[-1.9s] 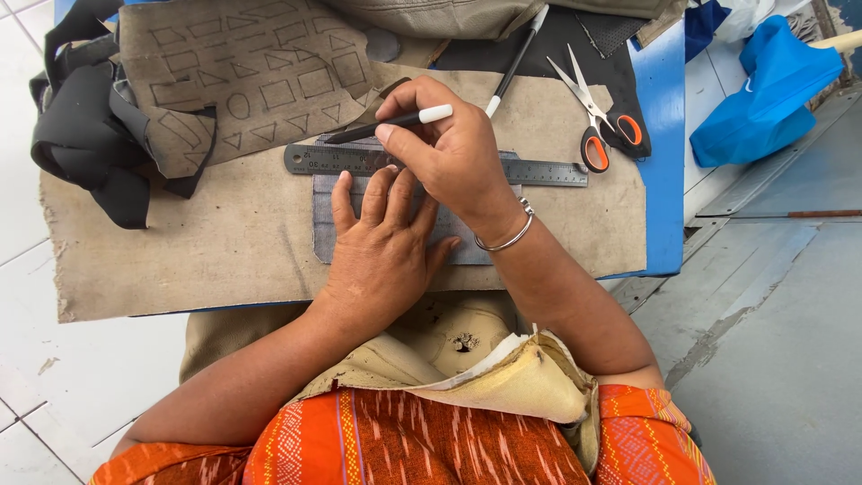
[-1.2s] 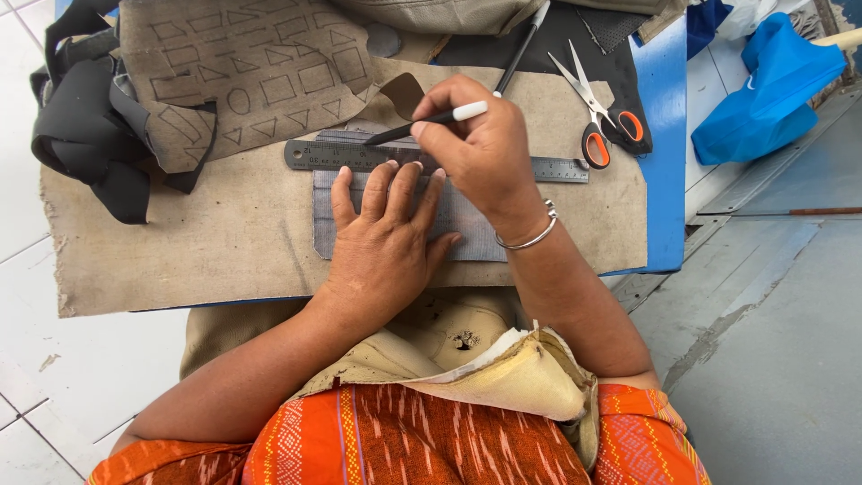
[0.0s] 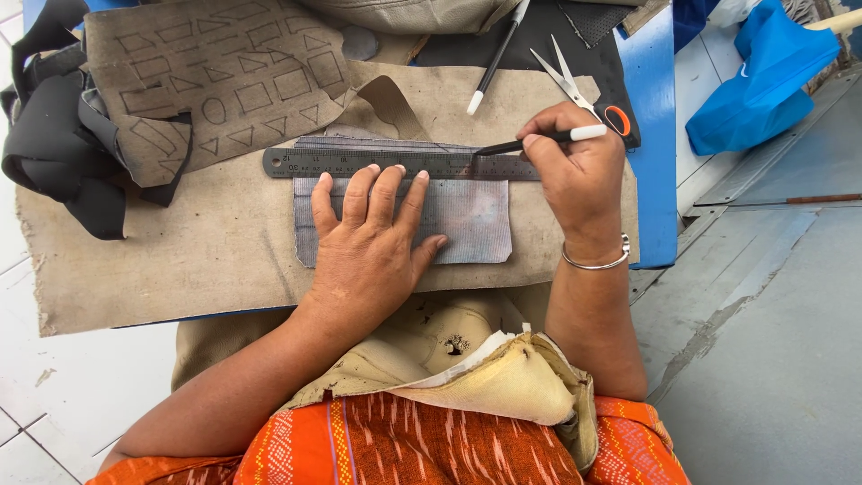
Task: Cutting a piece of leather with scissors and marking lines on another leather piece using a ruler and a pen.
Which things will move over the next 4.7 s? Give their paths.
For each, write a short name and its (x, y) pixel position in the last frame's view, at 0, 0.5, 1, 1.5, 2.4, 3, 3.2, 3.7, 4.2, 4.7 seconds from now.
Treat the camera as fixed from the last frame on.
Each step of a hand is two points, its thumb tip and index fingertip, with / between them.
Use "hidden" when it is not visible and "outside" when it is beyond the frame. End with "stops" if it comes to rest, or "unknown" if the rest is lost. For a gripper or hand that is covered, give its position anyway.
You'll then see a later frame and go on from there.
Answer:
black pen with white cap: (540, 140) (577, 144) (386, 136) (357, 140) (501, 139) (567, 147) (564, 149) (441, 145) (365, 150) (355, 153)
right hand: (534, 139)/(523, 141) (568, 141)/(556, 141) (382, 140)/(368, 130) (357, 146)/(341, 137) (493, 139)/(487, 142) (564, 149)/(552, 147) (553, 152)/(544, 150) (424, 150)/(421, 141) (366, 159)/(349, 144) (358, 162)/(340, 149)

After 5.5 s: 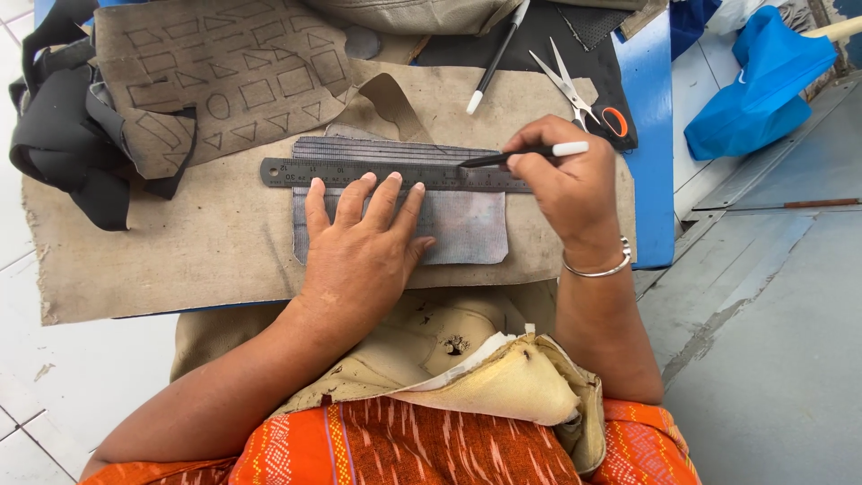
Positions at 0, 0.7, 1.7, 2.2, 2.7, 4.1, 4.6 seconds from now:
black pen with white cap: (523, 156) (493, 150) (352, 150) (447, 154) (545, 157) (414, 139) (371, 157)
steel ruler: (415, 176) (416, 180) (414, 183) (413, 182) (414, 182) (410, 193) (412, 194)
left hand: (429, 236)/(417, 190) (425, 239)/(415, 199) (426, 248)/(415, 196) (434, 251)/(416, 193) (432, 251)/(417, 194) (429, 266)/(413, 205) (428, 266)/(411, 199)
right hand: (515, 159)/(509, 155) (479, 153)/(474, 140) (356, 157)/(338, 147) (444, 158)/(433, 155) (541, 159)/(531, 156) (414, 144)/(404, 133) (372, 160)/(360, 151)

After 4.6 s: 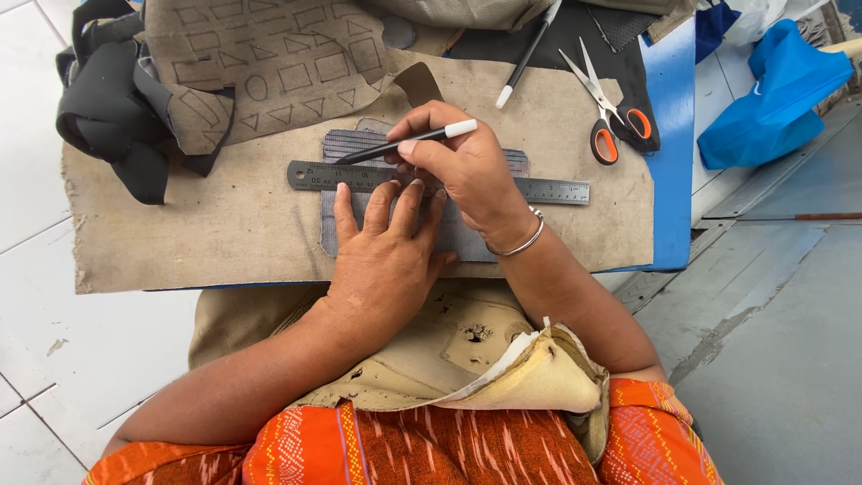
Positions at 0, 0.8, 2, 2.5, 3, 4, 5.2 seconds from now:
black pen with white cap: (405, 144) (404, 150) (586, 172) (566, 159) (404, 152) (513, 171) (472, 165)
right hand: (406, 147)/(395, 137) (404, 155)/(394, 147) (579, 173)/(573, 170) (554, 159)/(548, 152) (402, 158)/(390, 149) (503, 173)/(498, 172) (458, 170)/(453, 160)

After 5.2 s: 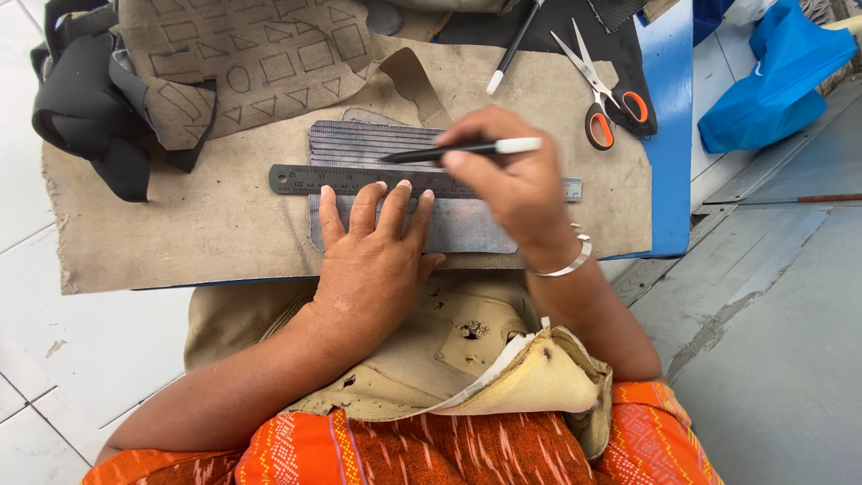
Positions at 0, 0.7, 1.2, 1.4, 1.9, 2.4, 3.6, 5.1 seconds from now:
black pen with white cap: (461, 151) (386, 155) (545, 167) (577, 169) (551, 160) (429, 154) (413, 162) (397, 159)
right hand: (446, 156)/(442, 146) (384, 160)/(374, 150) (534, 169)/(530, 166) (570, 171)/(563, 167) (541, 161)/(535, 151) (422, 161)/(412, 151) (406, 166)/(401, 158) (393, 165)/(383, 155)

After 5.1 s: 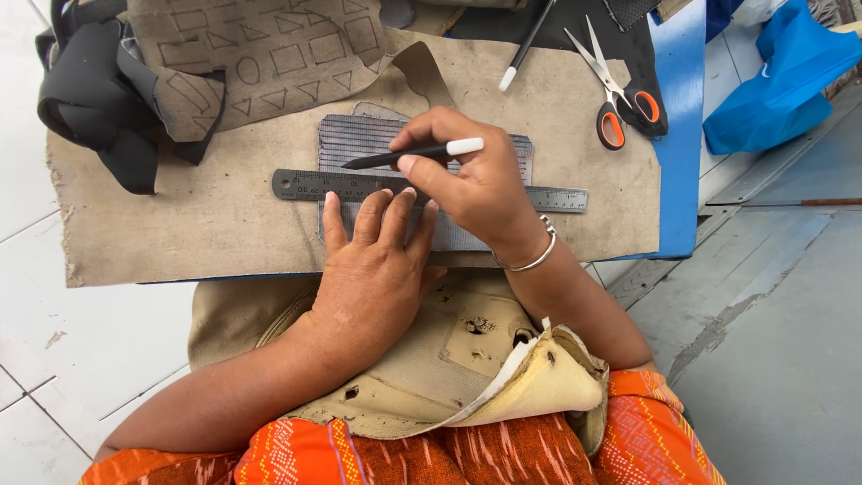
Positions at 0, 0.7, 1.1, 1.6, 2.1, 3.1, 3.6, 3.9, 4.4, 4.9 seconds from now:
black pen with white cap: (412, 155) (414, 165) (545, 174) (596, 180) (484, 165) (434, 177) (568, 190) (595, 193) (527, 181) (397, 177)
left hand: (440, 269)/(431, 205) (437, 269)/(429, 213) (439, 273)/(432, 206) (440, 274)/(431, 207) (439, 281)/(429, 213) (433, 279)/(429, 213) (432, 279)/(428, 214) (432, 280)/(427, 215) (435, 290)/(429, 221) (430, 284)/(424, 223)
right hand: (408, 161)/(398, 150) (407, 169)/(403, 162) (534, 177)/(528, 173) (585, 180)/(579, 176) (471, 167)/(466, 159) (427, 181)/(422, 174) (561, 193)/(554, 189) (585, 196)/(578, 191) (515, 184)/(510, 172) (397, 183)/(386, 172)

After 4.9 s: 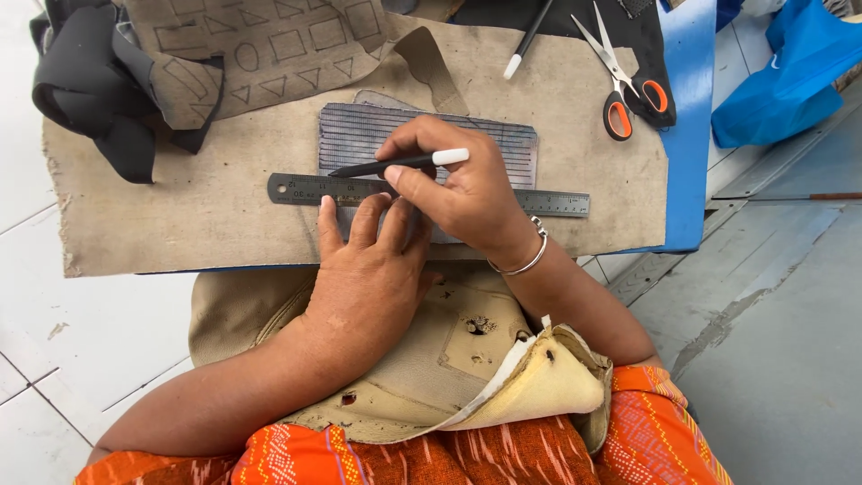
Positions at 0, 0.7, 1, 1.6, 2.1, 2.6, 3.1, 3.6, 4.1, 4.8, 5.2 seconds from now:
black pen with white cap: (399, 164) (479, 177) (565, 182) (579, 175) (414, 169) (387, 174) (526, 194) (598, 193) (509, 82) (545, 121) (542, 122)
steel ruler: (428, 197) (427, 196) (428, 196) (426, 201) (425, 205) (426, 206) (425, 206) (426, 205) (421, 179) (424, 164) (422, 165)
grey lined leather piece: (427, 175) (427, 175) (427, 175) (427, 175) (427, 175) (427, 175) (427, 175) (427, 175) (426, 161) (427, 137) (425, 137)
left hand: (432, 275)/(425, 213) (431, 281)/(430, 208) (434, 279)/(428, 211) (437, 287)/(428, 216) (431, 286)/(427, 216) (426, 281)/(428, 219) (428, 289)/(426, 218) (432, 280)/(427, 217) (422, 232)/(425, 193) (431, 238)/(424, 181) (431, 239)/(424, 180)
right hand: (398, 171)/(387, 159) (469, 181)/(464, 173) (556, 183)/(548, 179) (566, 179)/(561, 165) (406, 175)/(397, 164) (386, 183)/(376, 169) (516, 197)/(510, 189) (585, 197)/(582, 189) (498, 113)/(486, 102) (561, 121)/(529, 94) (523, 118)/(521, 110)

